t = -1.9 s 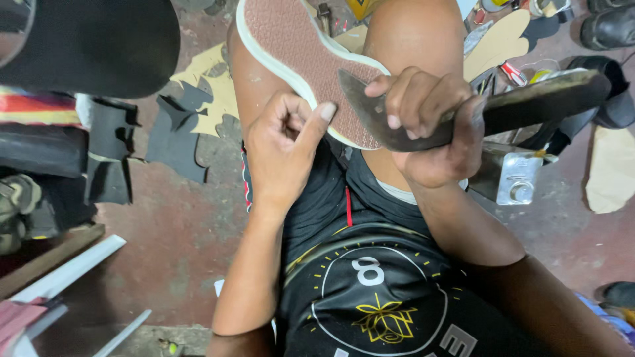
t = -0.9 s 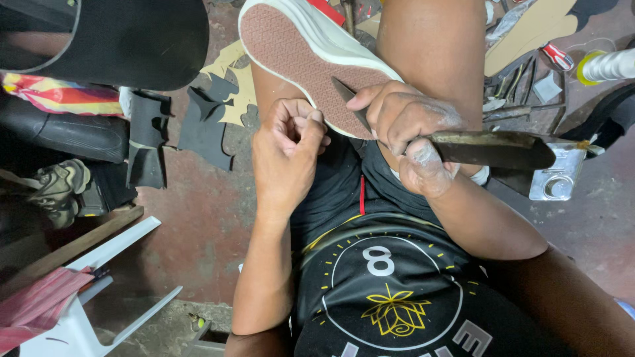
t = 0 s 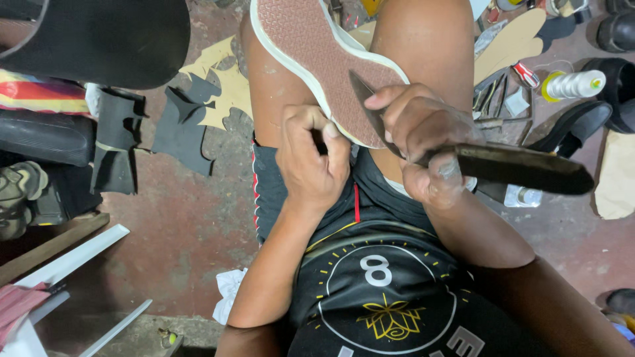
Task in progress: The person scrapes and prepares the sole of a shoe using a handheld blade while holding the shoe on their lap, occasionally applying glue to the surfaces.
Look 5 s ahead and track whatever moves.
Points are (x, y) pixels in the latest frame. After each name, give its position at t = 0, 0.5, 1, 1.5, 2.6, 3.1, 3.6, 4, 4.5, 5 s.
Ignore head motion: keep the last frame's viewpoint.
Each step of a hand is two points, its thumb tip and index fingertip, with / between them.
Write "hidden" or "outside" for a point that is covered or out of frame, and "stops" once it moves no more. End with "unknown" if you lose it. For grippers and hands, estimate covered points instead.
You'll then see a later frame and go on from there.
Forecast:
white sneaker with reddish-brown sole: (325, 65) (324, 63) (327, 62) (324, 69) (338, 53) (330, 70) (326, 68) (334, 77) (336, 82) (333, 79)
long dark curved knife: (464, 161) (431, 167) (416, 168) (436, 162) (460, 143) (486, 135) (489, 140) (486, 138) (496, 142) (509, 144)
left hand: (329, 121)/(319, 120) (317, 118)/(315, 115) (333, 140)/(332, 142) (277, 127)/(289, 120) (317, 61)/outside (317, 74)/outside (317, 65)/outside (297, 75)/(291, 1) (295, 80)/(300, 22) (296, 93)/(273, 57)
right hand: (442, 169)/(412, 155) (410, 173)/(393, 157) (396, 181)/(385, 155) (420, 165)/(395, 150) (445, 147)/(410, 141) (489, 147)/(433, 147) (493, 152)/(436, 149) (489, 143)/(440, 145) (503, 150)/(450, 151) (512, 152)/(457, 151)

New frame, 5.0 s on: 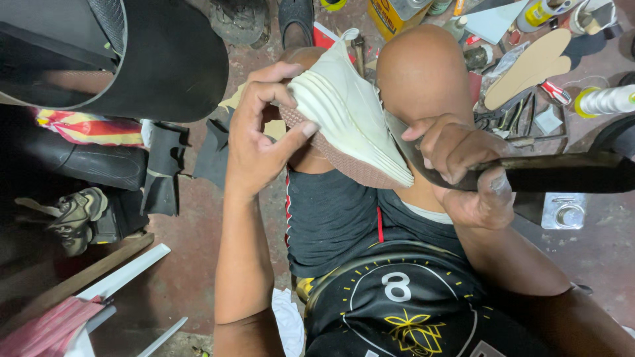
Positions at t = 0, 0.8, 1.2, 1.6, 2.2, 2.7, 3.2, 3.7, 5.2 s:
white sneaker with reddish-brown sole: (342, 117) (325, 124) (402, 100) (396, 90) (379, 89) (342, 54) (346, 53) (354, 60) (352, 63)
long dark curved knife: (501, 175) (515, 190) (532, 187) (533, 172) (555, 171) (520, 162) (496, 163) (500, 181) (457, 208)
left hand: (310, 130)/(291, 101) (283, 154)/(259, 90) (327, 178)/(315, 129) (394, 177)/(384, 141) (371, 63)/(329, 12) (309, 36)/(276, 7) (311, 35)/(272, 9) (313, 29)/(263, 14) (307, 35)/(257, 19)
right hand: (501, 182)/(457, 180) (577, 188)/(501, 201) (584, 175)/(506, 201) (543, 167)/(483, 187) (565, 169)/(492, 182) (519, 165)/(467, 175) (499, 162)/(447, 177) (515, 178)/(456, 191) (441, 209)/(425, 204)

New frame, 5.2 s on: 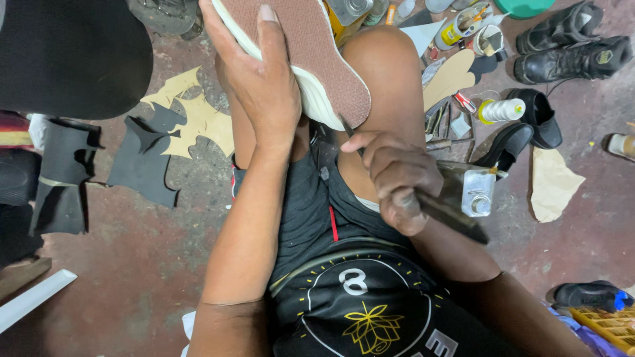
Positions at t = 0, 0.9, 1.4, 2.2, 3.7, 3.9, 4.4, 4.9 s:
long dark curved knife: (417, 193) (404, 186) (425, 170) (410, 173) (411, 163) (408, 163) (404, 170) (411, 179)
left hand: (264, 20)/outside (270, 26)/(208, 6) (275, 24)/(207, 9) (274, 21)/(206, 4) (273, 25)/(201, 15) (274, 27)/(200, 16) (274, 28)/(204, 17) (270, 26)/(200, 13)
right hand: (406, 194)/(385, 194) (394, 184)/(375, 179) (416, 160)/(394, 172) (397, 174)/(383, 175) (396, 151)/(385, 167) (383, 150)/(383, 167) (390, 165)/(379, 170) (392, 177)/(386, 180)

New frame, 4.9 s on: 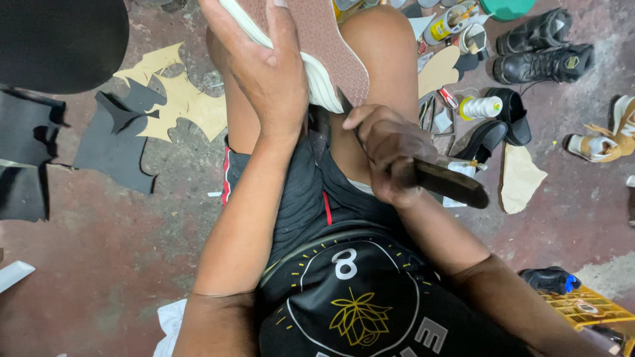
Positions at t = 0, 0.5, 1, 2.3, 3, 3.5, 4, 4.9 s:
white sneaker with reddish-brown sole: (319, 45) (318, 48) (314, 45) (322, 54) (300, 49) (309, 36) (304, 33) (306, 43)
long dark curved knife: (413, 169) (411, 169) (404, 165) (411, 167) (441, 142) (442, 156) (419, 164) (411, 181)
left hand: (277, 8)/outside (274, 8)/outside (270, 9)/outside (278, 7)/outside (325, 99)/(314, 101) (332, 94)/(320, 97) (332, 95)/(322, 100) (328, 100)/(321, 101)
right hand: (399, 163)/(386, 170) (407, 164)/(380, 165) (389, 160)/(373, 159) (397, 162)/(383, 165) (460, 130)/(411, 149) (440, 152)/(403, 159) (405, 162)/(384, 165) (403, 185)/(374, 179)

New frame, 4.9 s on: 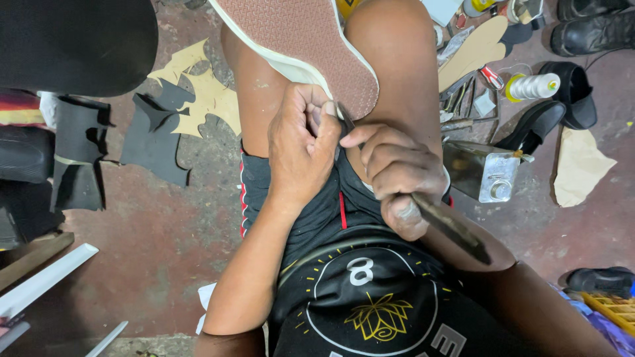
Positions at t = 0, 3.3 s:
long dark curved knife: (417, 198) (443, 179)
left hand: (331, 104)/(324, 105) outside
right hand: (404, 208)/(380, 191) (430, 172)/(402, 176)

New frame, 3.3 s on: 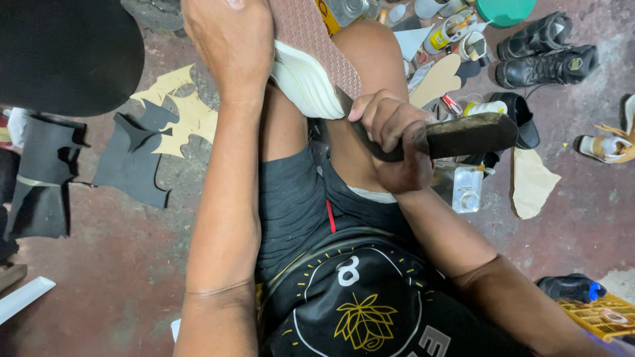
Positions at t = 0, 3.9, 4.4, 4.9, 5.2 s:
white sneaker with reddish-brown sole: (306, 55) hidden (293, 35) (305, 22) (289, 31)
long dark curved knife: (427, 142) (432, 107) (448, 110) (431, 125) (419, 129)
right hand: (418, 130)/(392, 148) (439, 99)/(391, 120) (460, 96)/(409, 118) (421, 122)/(391, 133) (404, 128)/(385, 139)

